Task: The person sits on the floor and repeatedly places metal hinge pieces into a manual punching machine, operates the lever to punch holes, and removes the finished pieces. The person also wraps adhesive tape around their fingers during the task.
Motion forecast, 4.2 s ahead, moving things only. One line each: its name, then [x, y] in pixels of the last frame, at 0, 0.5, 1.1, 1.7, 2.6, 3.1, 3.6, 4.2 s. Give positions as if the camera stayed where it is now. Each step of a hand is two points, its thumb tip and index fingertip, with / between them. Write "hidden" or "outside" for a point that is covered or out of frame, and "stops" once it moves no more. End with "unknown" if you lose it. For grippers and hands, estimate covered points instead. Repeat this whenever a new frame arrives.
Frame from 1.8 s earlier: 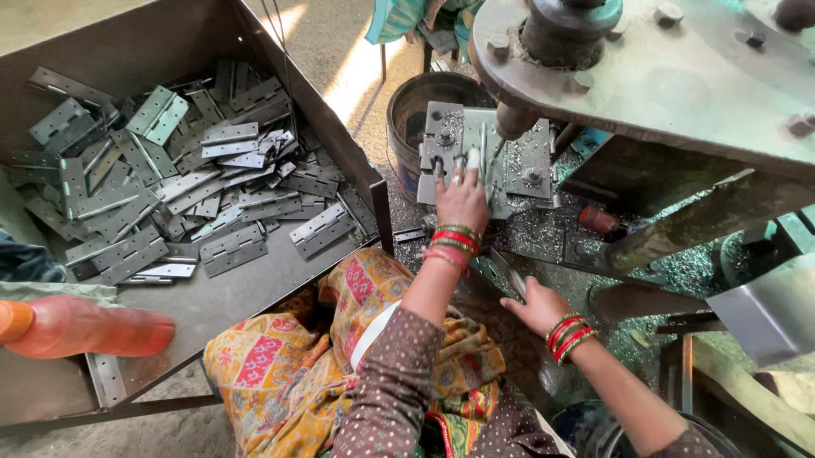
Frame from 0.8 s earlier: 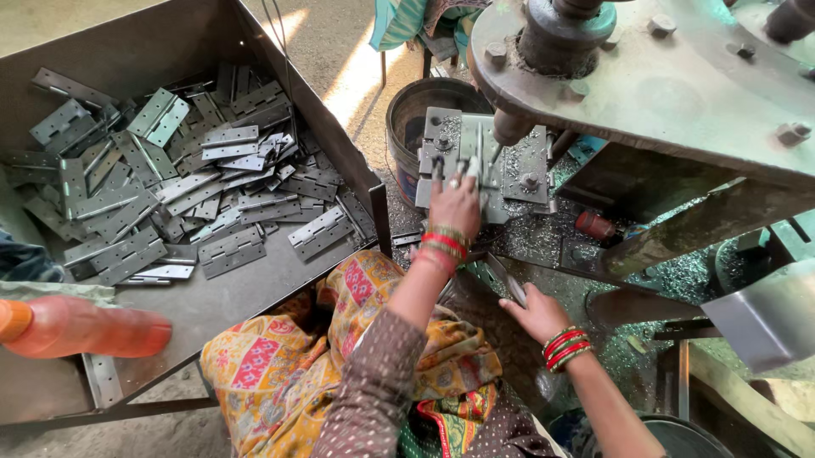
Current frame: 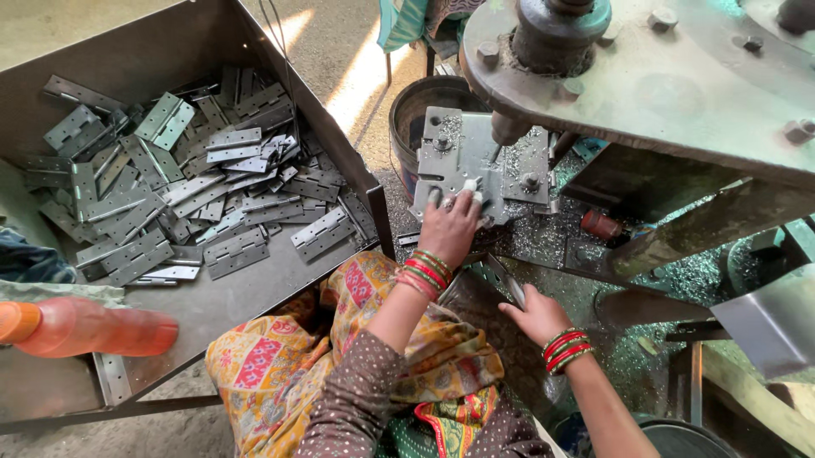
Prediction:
steel hinge: [466, 201] [481, 193] [480, 181] [483, 160] [483, 145] [477, 136] stops
metal lever handle: [514, 290] [519, 290] [516, 290] [514, 286] [521, 289] [514, 308] [526, 307] [520, 292]
left hand: [471, 215]/[474, 197] [484, 222]/[473, 207] [477, 207]/[474, 194] [483, 191]/[477, 182] [475, 198]/[476, 193] [448, 224]/[441, 204] [316, 253]/[314, 248] [312, 252]/[311, 246]
right hand: [503, 303]/[526, 297] [507, 307]/[529, 302] [507, 311]/[530, 307] [508, 310]/[529, 308] [512, 309]/[535, 302] [501, 327]/[518, 324] [515, 326]/[528, 329] [510, 310]/[527, 312]

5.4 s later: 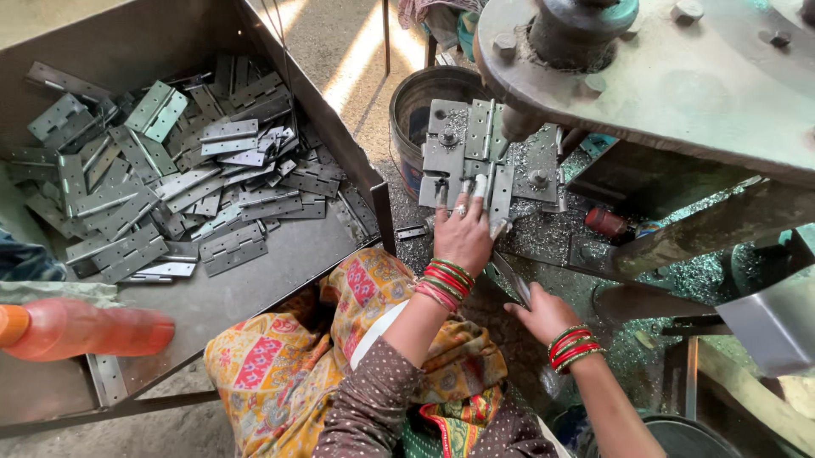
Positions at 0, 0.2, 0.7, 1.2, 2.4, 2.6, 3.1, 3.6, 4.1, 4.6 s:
steel hinge: [488, 192] [489, 196] [489, 183] [490, 166] [492, 161] [489, 158] [493, 166] [494, 150] [491, 128] [491, 129]
metal lever handle: [520, 288] [522, 289] [511, 304] [514, 301] [515, 299] [510, 298] [514, 303] [516, 305] [516, 297] [511, 299]
left hand: [491, 226]/[479, 211] [481, 229]/[477, 222] [490, 223]/[482, 206] [487, 194]/[481, 185] [488, 200]/[477, 183] [484, 207]/[479, 198] [486, 209]/[481, 206] [487, 197]/[486, 193] [479, 174]/[479, 177] [479, 177]/[479, 181]
right hand: [506, 308]/[534, 303] [507, 306]/[533, 300] [504, 313]/[520, 309] [508, 311]/[527, 308] [505, 312]/[523, 307] [500, 317]/[515, 306] [502, 319]/[521, 321] [505, 321]/[526, 321] [506, 311]/[529, 309] [503, 317]/[520, 310]

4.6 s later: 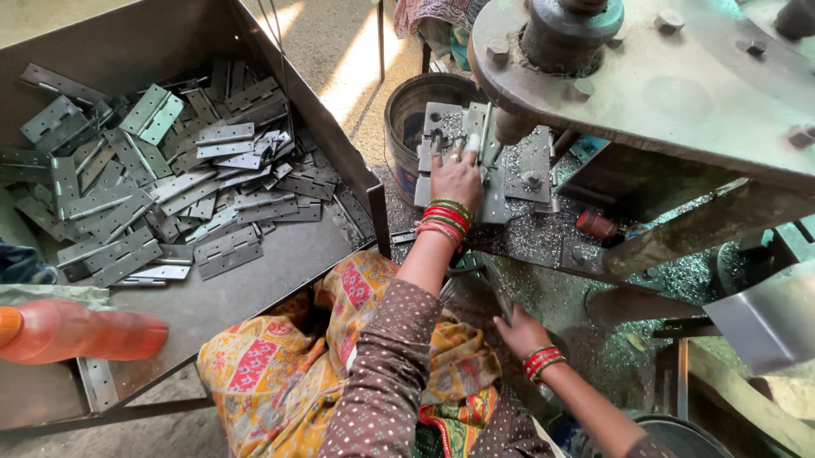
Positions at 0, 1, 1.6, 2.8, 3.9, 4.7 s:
steel hinge: [483, 134] [454, 175] [476, 189] [480, 167] [478, 141] [476, 135]
steel hinge: [228, 252] [228, 252] [228, 252] [228, 252] [228, 252] [207, 266]
metal lever handle: [503, 302] [514, 293] [519, 293] [504, 307] [501, 308] [535, 299]
left hand: [470, 180]/[471, 184] [487, 204]/[486, 194] [466, 216]/[460, 208] [485, 200]/[476, 196] [474, 195]/[473, 192] [233, 260]/[205, 256]
right hand: [495, 319]/[512, 312] [503, 307]/[526, 304] [506, 309]/[530, 305] [497, 320]/[513, 313] [495, 322]/[510, 312] [521, 318]/[534, 320]

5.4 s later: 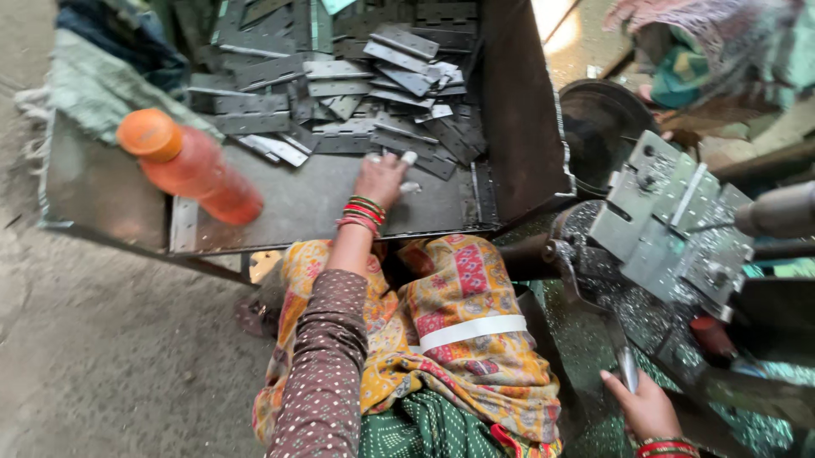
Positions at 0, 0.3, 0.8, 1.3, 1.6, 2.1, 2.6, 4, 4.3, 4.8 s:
steel hinge: [382, 181] [374, 202] [472, 237] [703, 279] [704, 262] [699, 252] [704, 243] [726, 202] [695, 279] [721, 287]
metal lever handle: [627, 365] [632, 365] [621, 365] [611, 361] [601, 355] [609, 353] [611, 348] [590, 358] [605, 359] [609, 360]
left hand: [411, 187]/[406, 161] [370, 193]/[371, 176] [461, 229]/[466, 223] [644, 295]/[652, 279] [631, 280]/[634, 264] [635, 276]/[631, 265] [644, 269]/[638, 253] [657, 239]/[649, 234] [634, 304]/[642, 290] [690, 282]/[691, 278]
right hand: [605, 375]/[615, 385] [610, 375]/[622, 390] [600, 374]/[618, 390] [592, 367]/[612, 378] [584, 366]/[602, 378] [589, 371]/[611, 381] [594, 362]/[617, 373] [575, 369]/[591, 373] [591, 365]/[614, 375] [589, 370]/[611, 381]

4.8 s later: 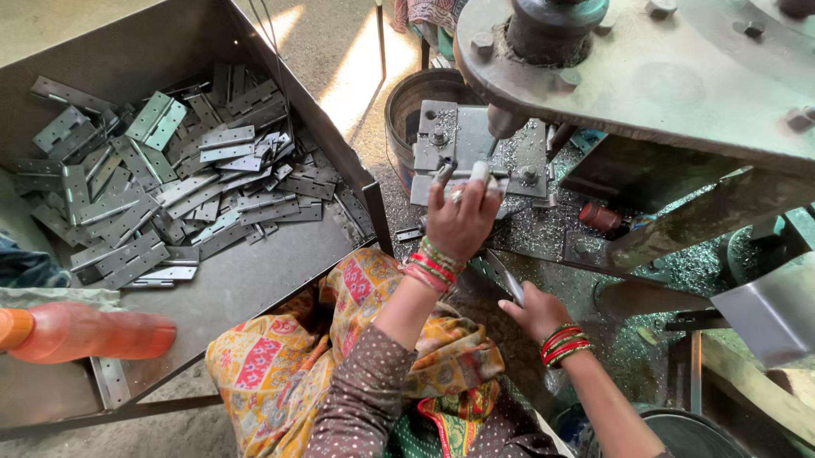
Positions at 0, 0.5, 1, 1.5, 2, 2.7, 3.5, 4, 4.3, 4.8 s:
steel hinge: [474, 188] [471, 182] [479, 178] [477, 177] [480, 160] [482, 143] [474, 128] stops
steel hinge: [269, 209] [269, 209] [269, 209] [269, 209] [269, 209] [269, 209] [269, 209] [275, 219] [277, 226] [291, 227]
metal lever handle: [513, 286] [515, 291] [510, 300] [503, 299] [508, 301] [514, 297] [521, 292] [539, 294] [535, 287] [530, 285]
left hand: [486, 195]/[483, 191] [481, 217]/[451, 197] [474, 219]/[470, 207] [475, 221]/[472, 215] [482, 199]/[476, 195] [480, 198]/[477, 195] [331, 226]/[315, 206] [265, 238]/[256, 217] [288, 243]/[256, 222] [294, 246]/[263, 225]
right hand: [501, 304]/[527, 302] [503, 304]/[526, 300] [500, 310]/[518, 310] [499, 314]/[515, 304] [503, 312]/[520, 307] [502, 308]/[522, 303] [511, 313]/[530, 315] [529, 315]/[541, 316] [523, 307]/[537, 310] [518, 304]/[534, 307]

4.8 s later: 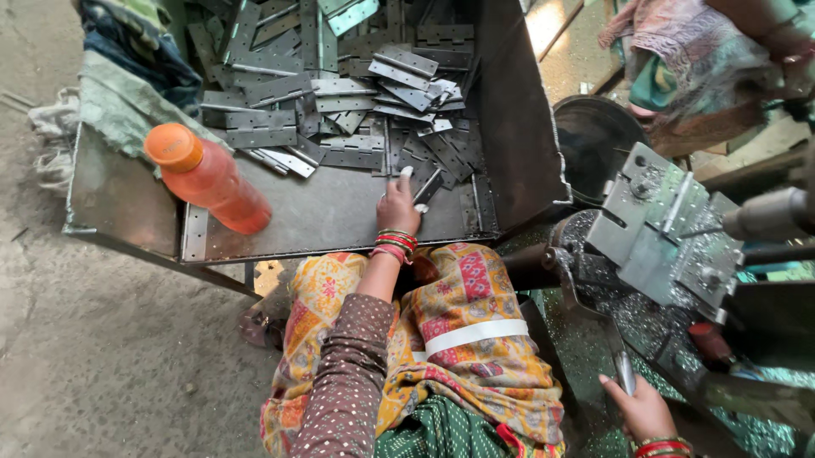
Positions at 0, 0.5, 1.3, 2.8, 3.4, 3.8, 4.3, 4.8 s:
steel hinge: [420, 186] [535, 190] [644, 247] [653, 238] [662, 237] [651, 226] [659, 228] [672, 215]
metal lever handle: [624, 369] [618, 367] [613, 367] [592, 359] [588, 358] [580, 365] [585, 364] [588, 368]
left hand: [417, 206]/[404, 172] [546, 229]/[530, 176] [654, 288]/[636, 264] [637, 278]/[635, 268] [640, 285]/[639, 274] [647, 269]/[637, 256] [641, 273]/[637, 265] [649, 260]/[651, 249]
right hand: [603, 379]/[614, 390] [600, 375]/[616, 386] [594, 371]/[615, 385] [576, 368]/[593, 370] [573, 373]/[589, 376] stops

